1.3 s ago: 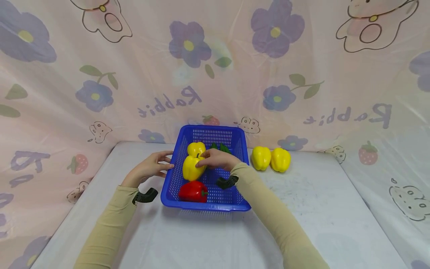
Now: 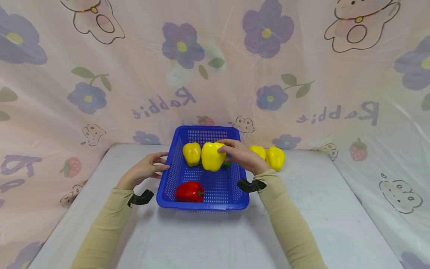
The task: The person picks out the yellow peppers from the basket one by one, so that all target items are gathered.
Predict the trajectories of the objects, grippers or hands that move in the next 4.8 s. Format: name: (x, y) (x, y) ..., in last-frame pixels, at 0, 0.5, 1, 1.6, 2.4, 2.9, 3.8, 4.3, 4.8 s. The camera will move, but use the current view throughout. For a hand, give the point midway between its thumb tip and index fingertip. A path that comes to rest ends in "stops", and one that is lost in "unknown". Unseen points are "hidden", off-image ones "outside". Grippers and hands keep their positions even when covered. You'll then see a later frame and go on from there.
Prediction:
yellow bell pepper: (213, 156) (233, 155) (258, 160) (271, 168) (264, 182) (262, 183) (261, 181) stops
right hand: (218, 147) (241, 145) (267, 151) (278, 159) (272, 173) (271, 173) (271, 172) (271, 171) (279, 158)

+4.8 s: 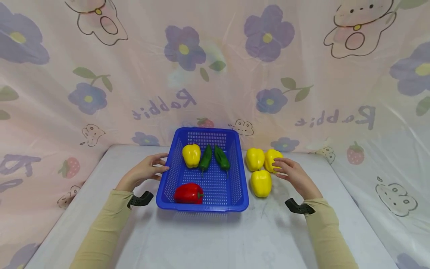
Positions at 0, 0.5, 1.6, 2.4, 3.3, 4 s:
right hand: (278, 161) (250, 148) (205, 149) (200, 150) (197, 149) (196, 148)

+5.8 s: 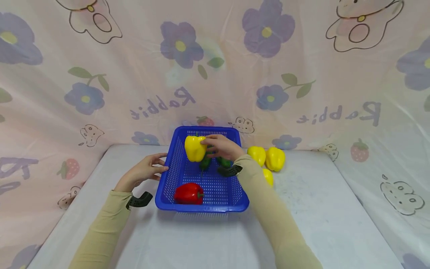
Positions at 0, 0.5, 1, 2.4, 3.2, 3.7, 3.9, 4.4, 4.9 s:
yellow bell pepper: (196, 148) (212, 145) (228, 149) (284, 168) (287, 185) (286, 186) (286, 186) (285, 184) (284, 182)
right hand: (202, 142) (219, 137) (236, 139) (293, 161) (296, 177) stops

